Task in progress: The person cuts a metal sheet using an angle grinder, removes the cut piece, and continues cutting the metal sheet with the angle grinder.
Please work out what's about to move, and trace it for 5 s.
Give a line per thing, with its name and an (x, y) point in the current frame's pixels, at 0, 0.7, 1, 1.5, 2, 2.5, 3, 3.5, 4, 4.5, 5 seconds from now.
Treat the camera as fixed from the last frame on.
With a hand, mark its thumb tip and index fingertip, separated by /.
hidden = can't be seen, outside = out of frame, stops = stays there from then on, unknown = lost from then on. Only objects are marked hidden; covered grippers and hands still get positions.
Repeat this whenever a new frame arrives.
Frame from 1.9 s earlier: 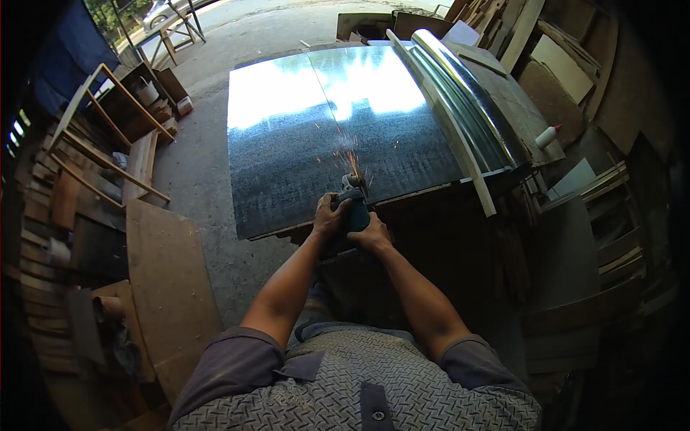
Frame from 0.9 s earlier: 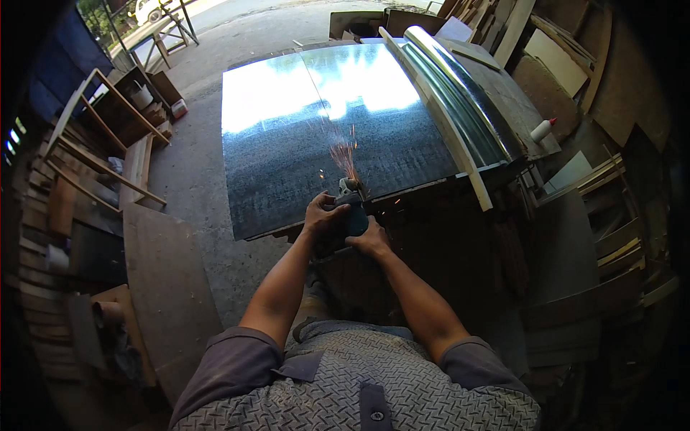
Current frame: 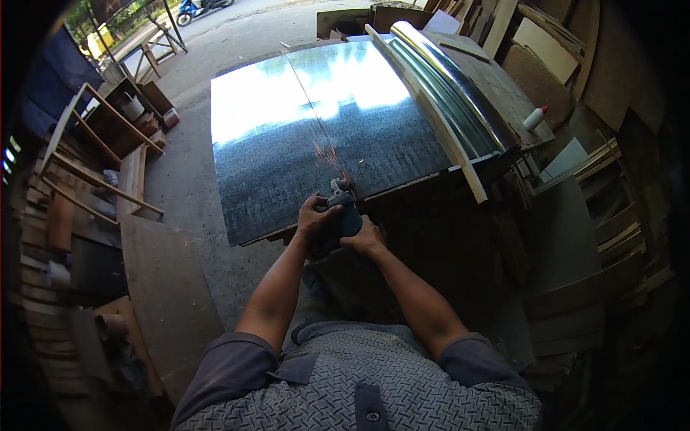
teal angle grinder: (347, 211) (347, 214) (347, 215) (346, 216) (347, 217) (404, 217) (477, 218) (493, 202) (469, 150) (403, 131) (401, 133)
left hand: (339, 209)/(328, 203) (341, 210)/(328, 204) (341, 210)/(329, 203) (340, 212)/(330, 204) (341, 214)/(329, 205) (371, 249)/(372, 240) (433, 278)/(442, 257) (449, 241)/(458, 222) (458, 185)/(456, 174) (297, 152)/(289, 158) (220, 203)/(213, 211)
right hand: (342, 242)/(360, 222) (343, 243)/(361, 223) (343, 244)/(362, 225) (344, 245)/(362, 225) (344, 247)/(362, 227) (392, 251)/(401, 230) (460, 238)/(452, 240) (475, 207)/(468, 211) (458, 157)/(465, 150) (408, 145)/(417, 126) (395, 146)/(408, 125)

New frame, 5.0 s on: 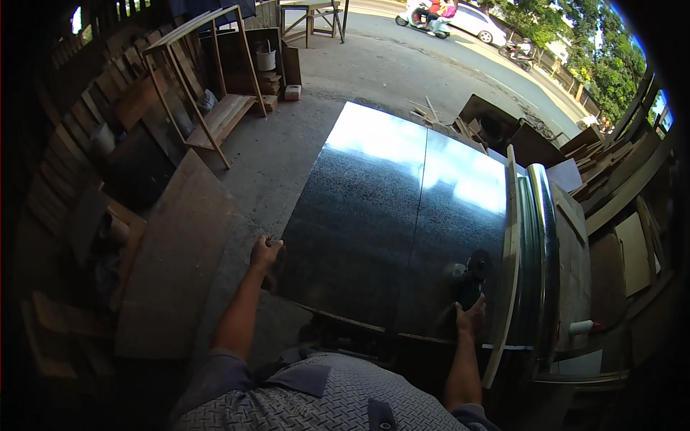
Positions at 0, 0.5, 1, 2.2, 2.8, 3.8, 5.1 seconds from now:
rectangular galvanized metal sheet piece: (361, 205) (359, 199) (359, 200) (383, 209) (436, 214) (419, 182) (416, 188)
left hand: (279, 241)/(268, 238) (283, 238)/(276, 243) (280, 233)/(278, 237) (320, 274)/(324, 284) (345, 191)/(346, 202) (377, 204)/(372, 207) (383, 213)/(382, 219)
right hand: (459, 304)/(483, 294) (459, 304)/(477, 303) (347, 352)/(347, 358) (423, 276)/(419, 284) (547, 191)/(539, 195) (523, 170)/(522, 170) (489, 295)/(495, 293)

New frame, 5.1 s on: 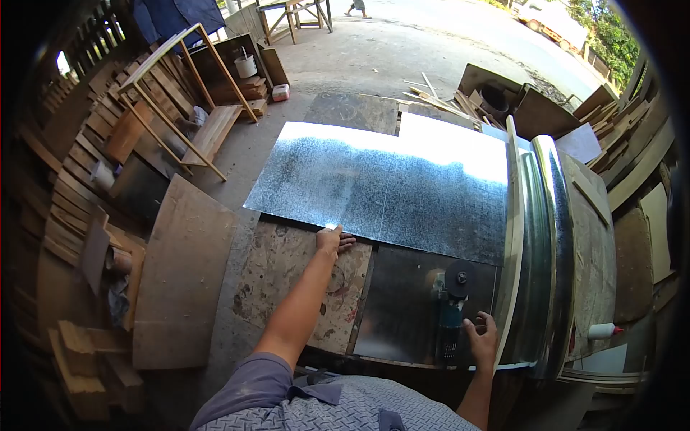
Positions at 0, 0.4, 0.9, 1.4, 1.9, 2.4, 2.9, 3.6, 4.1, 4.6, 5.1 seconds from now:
teal angle grinder: (451, 308) (448, 305) (440, 313) (405, 342) (412, 329) (402, 312) (396, 311) (404, 294) (414, 163) (379, 136) (378, 140)
left hand: (340, 224)/(343, 230) (332, 231)/(335, 241) (366, 337)/(375, 319) (366, 376)/(389, 358) (372, 373)/(388, 349) (363, 361)/(379, 337) (360, 361)/(373, 341) (366, 350)/(381, 326) (335, 203)/(332, 190) (331, 205)/(327, 189) unknown
right hand: (467, 320)/(479, 315) (433, 326)/(459, 317) (430, 322)/(453, 320) (418, 345)/(405, 332) (410, 330)/(400, 324) (402, 319)/(395, 313) (395, 321)/(388, 314) (397, 310)/(404, 302) (397, 194)/(421, 182) (364, 151)/(390, 146) (364, 154)/(392, 147)

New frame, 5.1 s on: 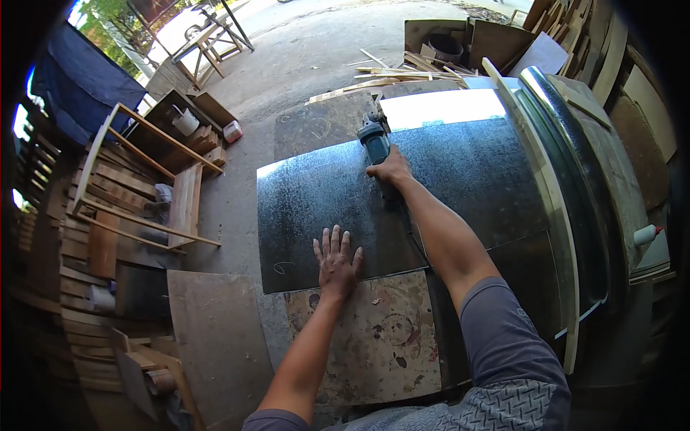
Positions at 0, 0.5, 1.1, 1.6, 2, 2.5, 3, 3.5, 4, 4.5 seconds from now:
teal angle grinder: (377, 149) (379, 148) (379, 148) (377, 148) (378, 149) (379, 153) (380, 159) (381, 166) (382, 173) (384, 180)
right hand: (367, 172)/(393, 149) (368, 171)/(393, 151) (369, 171)/(393, 150) (370, 171)/(392, 152) (370, 171)/(394, 151) (372, 175)/(394, 157) (372, 181)/(395, 162) (372, 188)/(397, 168) (373, 196)/(399, 174) (375, 203)/(400, 183)

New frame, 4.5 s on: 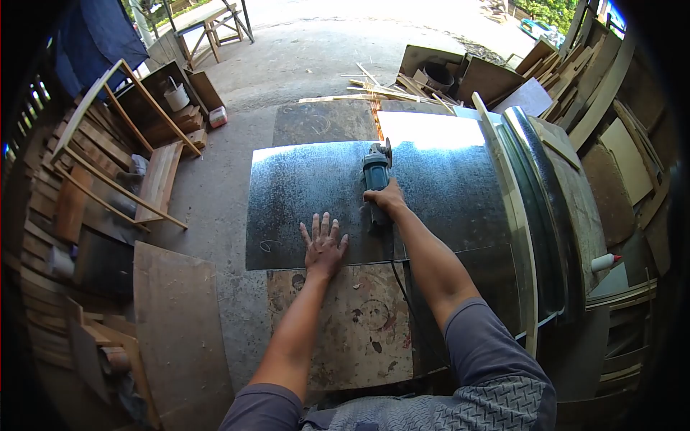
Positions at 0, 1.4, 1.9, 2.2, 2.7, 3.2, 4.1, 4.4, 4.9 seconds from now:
teal angle grinder: (376, 179) (378, 195) (381, 195) (382, 198) (382, 204) (383, 212) (386, 224) (386, 228) (389, 235)
right hand: (366, 197)/(388, 184) (367, 216)/(391, 201) (370, 216)/(391, 202) (371, 217)/(392, 204) (372, 225)/(394, 209) (372, 233)/(395, 216) (376, 245)/(397, 229) (375, 252)/(398, 234) (378, 259)/(399, 240)

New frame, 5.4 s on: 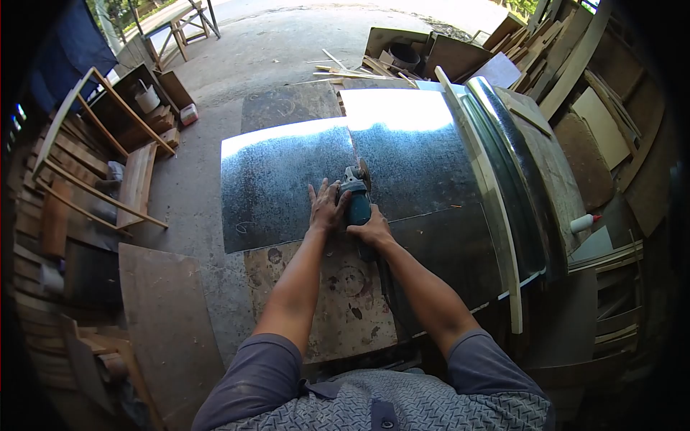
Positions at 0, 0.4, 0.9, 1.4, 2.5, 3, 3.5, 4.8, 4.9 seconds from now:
teal angle grinder: (357, 206) (358, 210) (361, 214) (363, 221) (363, 230) (363, 229) (364, 235) (366, 247) (367, 248)
right hand: (349, 229)/(369, 209) (350, 233)/(370, 213) (353, 239)/(372, 219) (355, 245)/(374, 224) (356, 257)/(376, 233) (354, 258)/(375, 234) (356, 262)/(375, 239) (359, 276)/(378, 252) (359, 276)/(379, 252)

